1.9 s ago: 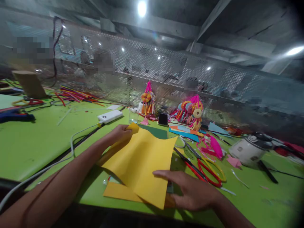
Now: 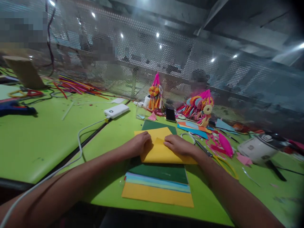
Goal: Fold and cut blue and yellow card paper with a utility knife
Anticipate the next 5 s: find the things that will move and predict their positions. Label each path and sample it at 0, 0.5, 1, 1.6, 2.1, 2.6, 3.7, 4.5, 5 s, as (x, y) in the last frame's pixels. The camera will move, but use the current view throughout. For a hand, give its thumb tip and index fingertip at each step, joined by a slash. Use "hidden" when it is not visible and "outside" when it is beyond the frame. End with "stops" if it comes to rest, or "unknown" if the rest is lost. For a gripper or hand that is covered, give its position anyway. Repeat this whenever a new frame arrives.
yellow card paper sheet: (158, 147) (162, 152) (164, 154) (162, 148) (159, 150) (154, 147) stops
left hand: (151, 143)/(153, 144) (151, 138)/(155, 134) (154, 156)/(153, 146) (149, 160)/(155, 162) (142, 184)/(149, 169) (136, 175)/(136, 179) (141, 173)/(141, 150) (151, 188)/(150, 159) (152, 194)/(153, 169)
right hand: (165, 143)/(168, 147) (164, 149)/(169, 154) (161, 149)/(164, 154) (197, 167)/(189, 167) (175, 149)/(177, 151) (152, 137)/(156, 139) stops

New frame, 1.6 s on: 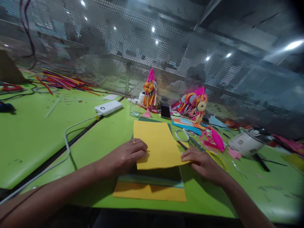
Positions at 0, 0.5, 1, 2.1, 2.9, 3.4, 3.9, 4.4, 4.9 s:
yellow card paper sheet: (156, 146) (152, 148) (147, 144) stops
left hand: (142, 158)/(148, 160) (134, 183)/(142, 167) (128, 174)/(128, 178) (133, 172)/(134, 148) (144, 187)/(143, 157) (145, 192)/(146, 166) (147, 193)/(146, 169) (146, 191)/(147, 167) (145, 191)/(147, 166)
right hand: (190, 163)/(182, 164) (169, 146)/(170, 148) (146, 134)/(150, 136) stops

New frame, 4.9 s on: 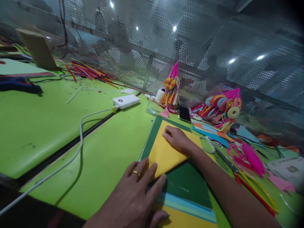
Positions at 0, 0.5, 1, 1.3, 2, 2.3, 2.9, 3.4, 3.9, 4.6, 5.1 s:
left hand: (163, 211)/(167, 178) (167, 212)/(167, 179) (165, 207)/(167, 176) (162, 168)/(165, 156) (161, 151)/(161, 144) (163, 152)/(162, 144) (162, 148)/(162, 146) (164, 150)/(162, 145) (164, 153)/(161, 145) (161, 150)/(161, 144) (162, 150)/(161, 144)
right hand: (163, 134)/(167, 136) (163, 134)/(167, 135) (162, 135)/(160, 139) (163, 137)/(161, 140) (166, 141)/(159, 138) (166, 142)/(160, 140) (153, 199)/(146, 178) (152, 211)/(143, 186) (150, 227)/(139, 194) (157, 203)/(156, 173) (161, 199)/(155, 172)

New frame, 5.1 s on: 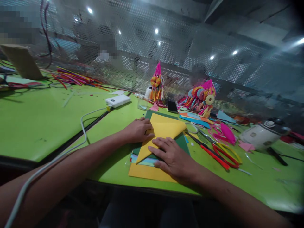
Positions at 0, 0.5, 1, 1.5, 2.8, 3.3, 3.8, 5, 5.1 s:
yellow card paper sheet: (160, 132) (160, 131) (161, 130) (162, 128) (159, 123) (157, 122) (157, 122) (160, 122) (160, 122)
left hand: (153, 135)/(152, 131) (153, 134)/(152, 131) (154, 134)/(153, 131) (153, 133)/(153, 131) (158, 141)/(160, 143) (160, 144)/(160, 145) (159, 144)/(160, 146) (159, 149)/(156, 148) (153, 152)/(153, 149)
right hand: (154, 165)/(149, 149) (161, 162)/(157, 143) (163, 159)/(166, 142) (162, 155)/(165, 145) (167, 142)/(159, 136) (173, 134)/(168, 132) (181, 130)/(177, 129) (173, 135)/(164, 130) (173, 135)/(164, 130)

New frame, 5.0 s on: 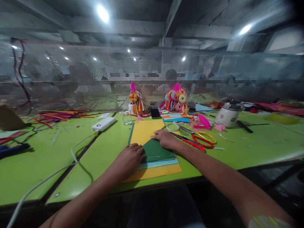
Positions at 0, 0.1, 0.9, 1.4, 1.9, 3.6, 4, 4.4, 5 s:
yellow card paper sheet: (144, 132) (144, 132) (144, 131) (145, 136) (146, 136) (148, 149) (147, 140) (147, 138) (148, 141)
left hand: (146, 154)/(144, 155) (142, 159)/(142, 156) (128, 165)/(131, 160) (140, 133)/(134, 134) (139, 135)/(136, 135) (130, 149)/(134, 151) (132, 151)/(135, 151) (133, 144)/(126, 151) (135, 147)/(127, 150)
right hand: (158, 139)/(151, 137) (159, 139)/(151, 137) (158, 138)/(151, 137) (163, 128)/(158, 127) (165, 128)/(168, 131) (170, 148)/(167, 150) (171, 145)/(170, 149) (168, 139)/(173, 144) (168, 141)/(173, 145)

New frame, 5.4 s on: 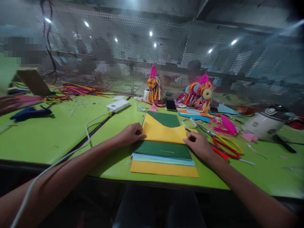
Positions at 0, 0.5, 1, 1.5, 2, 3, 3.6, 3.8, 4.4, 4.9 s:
left hand: (146, 136)/(139, 136) (147, 135)/(138, 136) (146, 134)/(138, 135) (146, 135)/(139, 134) (146, 135)/(139, 135) (145, 135)/(139, 135) (146, 135)/(139, 135) (145, 135)/(139, 135) (156, 148)/(162, 146) (148, 149)/(150, 150)
right hand: (184, 138)/(188, 142) (184, 139)/(187, 143) (183, 140)/(186, 143) (183, 139)/(186, 143) (183, 139)/(187, 143) (181, 140)/(174, 140) (181, 142)/(167, 141) (180, 142)/(166, 141) (178, 142)/(165, 141) (181, 143)/(167, 142)

